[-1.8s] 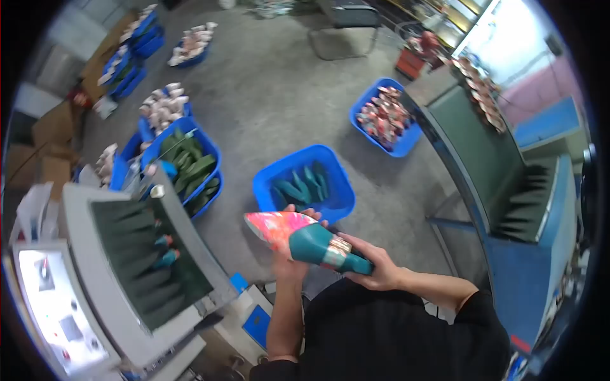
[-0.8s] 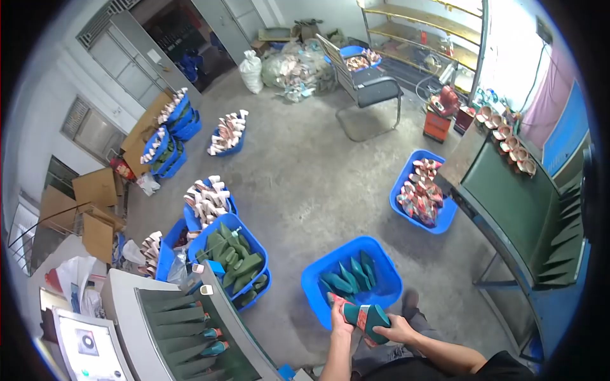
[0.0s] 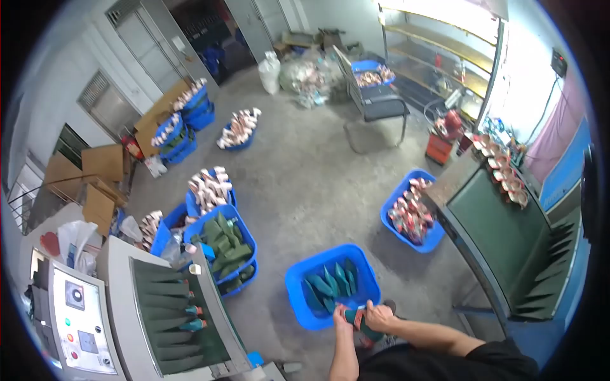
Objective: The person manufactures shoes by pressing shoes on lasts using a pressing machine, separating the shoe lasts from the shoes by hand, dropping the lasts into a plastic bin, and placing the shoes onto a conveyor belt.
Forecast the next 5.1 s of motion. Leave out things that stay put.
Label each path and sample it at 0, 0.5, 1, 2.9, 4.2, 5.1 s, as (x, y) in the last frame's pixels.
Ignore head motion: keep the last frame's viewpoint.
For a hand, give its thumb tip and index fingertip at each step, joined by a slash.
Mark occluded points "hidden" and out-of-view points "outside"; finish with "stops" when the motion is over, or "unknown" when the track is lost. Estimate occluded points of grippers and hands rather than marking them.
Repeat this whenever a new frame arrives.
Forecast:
pink floral slingback shoe: (349, 315) (334, 326) (333, 312) hidden hidden hidden
teal shoe last: (365, 322) (361, 326) (362, 274) hidden hidden hidden
left hand: (339, 304)/(342, 304) (318, 318)/(325, 321) (311, 297)/(320, 296) outside unknown
right hand: (365, 311)/(372, 304) (367, 314)/(374, 309) (374, 306)/(376, 301) (195, 319)/(195, 317) unknown

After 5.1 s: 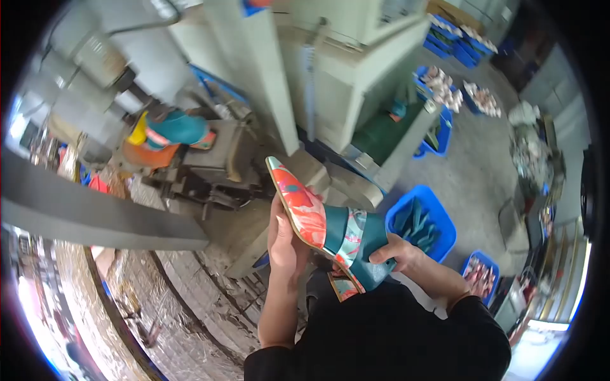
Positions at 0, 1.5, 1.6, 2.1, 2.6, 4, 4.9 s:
coral floral slingback shoe: (310, 217) (499, 242) (496, 241) (471, 218) (496, 266) hidden hidden
teal shoe last: (355, 243) (482, 262) (479, 259) (477, 264) (490, 268) hidden hidden
pink and orange floral slingback shoe: (157, 136) (157, 136) (157, 136) (157, 136) (157, 136) (157, 136) (173, 153)
teal shoe last: (181, 129) (181, 129) (181, 129) (181, 129) (181, 129) (181, 129) (193, 139)
mint floral slingback shoe: hidden (399, 117) (399, 117) (399, 117) (399, 117) (399, 117) (387, 136)
left hand: (278, 219)/(290, 183) (482, 238)/(478, 242) (478, 236)/(475, 241) (465, 198)/(463, 202) (494, 244)/(490, 250) (458, 277)/(454, 271) (205, 134)/(176, 143)
right hand: (377, 259)/(347, 243) (484, 268)/(478, 271) (483, 264)/(477, 269) (475, 268)/(468, 274) (480, 287)/(476, 285) (481, 256)/(480, 250) (396, 116)/(397, 109)

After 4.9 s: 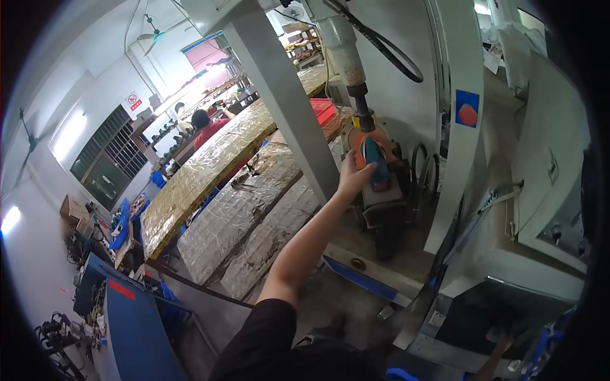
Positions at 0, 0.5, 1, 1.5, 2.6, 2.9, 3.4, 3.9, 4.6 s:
pink and orange floral slingback shoe: (365, 152) (347, 126) (291, 135) (294, 117) outside outside outside hidden hidden
teal shoe last: (375, 160) (360, 139) (280, 157) (296, 157) outside outside outside hidden hidden
mint floral slingback shoe: (456, 327) (417, 314) (366, 142) stops
teal shoe last: (498, 334) (413, 356) (374, 155) stops
left hand: (374, 166)/(361, 151) (379, 163)/(364, 140) (277, 179)/(293, 166) (293, 193)/(293, 161) outside outside outside unknown
right hand: (497, 336)/(506, 333) (406, 370)/(415, 358) (367, 162)/(381, 150) (308, 178)/(334, 152) outside outside outside unknown

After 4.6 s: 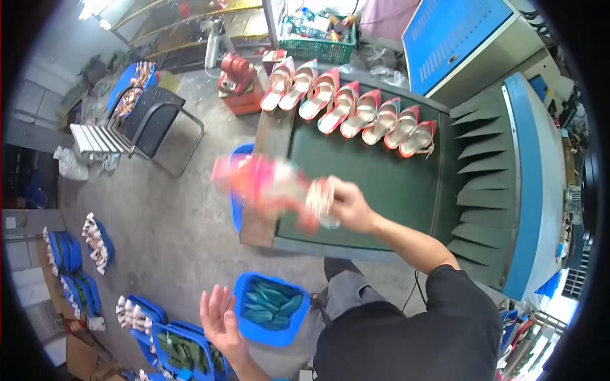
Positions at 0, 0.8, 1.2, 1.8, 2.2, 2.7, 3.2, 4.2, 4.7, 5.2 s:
pink and orange floral slingback shoe: (274, 189) (282, 91) stops
left hand: (231, 313)/(211, 294) (277, 359)/(265, 352) outside outside outside outside outside outside outside outside
right hand: (321, 200)/(312, 190) (268, 184)/(272, 171) outside outside outside outside outside outside outside outside

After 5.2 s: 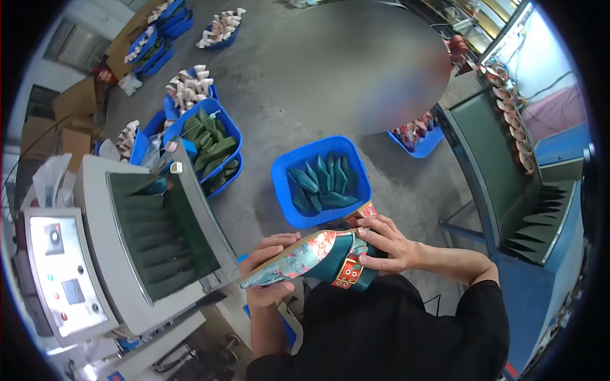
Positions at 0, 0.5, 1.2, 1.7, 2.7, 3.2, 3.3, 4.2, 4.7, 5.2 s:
mint floral slingback shoe: (297, 259) (271, 218) (324, 215) (341, 211) (283, 197) (288, 199) (277, 213) (334, 178) (518, 90) (510, 80)
teal shoe last: (345, 262) (309, 217) (361, 219) (380, 218) (308, 214) (310, 219) (309, 217) hidden hidden hidden
left hand: (292, 289)/(280, 247) (246, 235)/(241, 189) (323, 229)/(323, 189) (337, 231)/(337, 190) (279, 192)/(283, 193) (280, 196)/(286, 199) (260, 201)/(267, 203) (313, 152)/(327, 154) (405, 147)/(403, 152) (392, 188)/(384, 190)
right hand: (371, 259)/(358, 260) (343, 220)/(323, 217) (386, 220)/(374, 219) (401, 220)/(393, 218) (313, 218)/(319, 218) (310, 220)/(320, 220) (316, 223)/(325, 222) (349, 193)/(348, 188) (512, 92)/(518, 95) (495, 97)/(499, 98)

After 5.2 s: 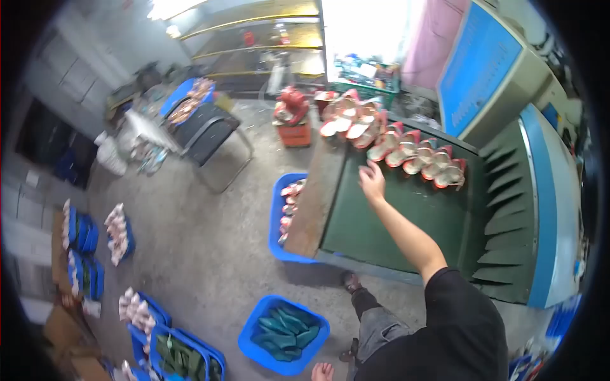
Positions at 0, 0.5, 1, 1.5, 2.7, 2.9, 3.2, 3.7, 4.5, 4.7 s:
teal shoe last: hidden hidden hidden hidden hidden hidden hidden hidden outside (307, 374)
left hand: (318, 363)/(316, 360) outside unknown
right hand: (360, 173)/(366, 163) outside outside unknown

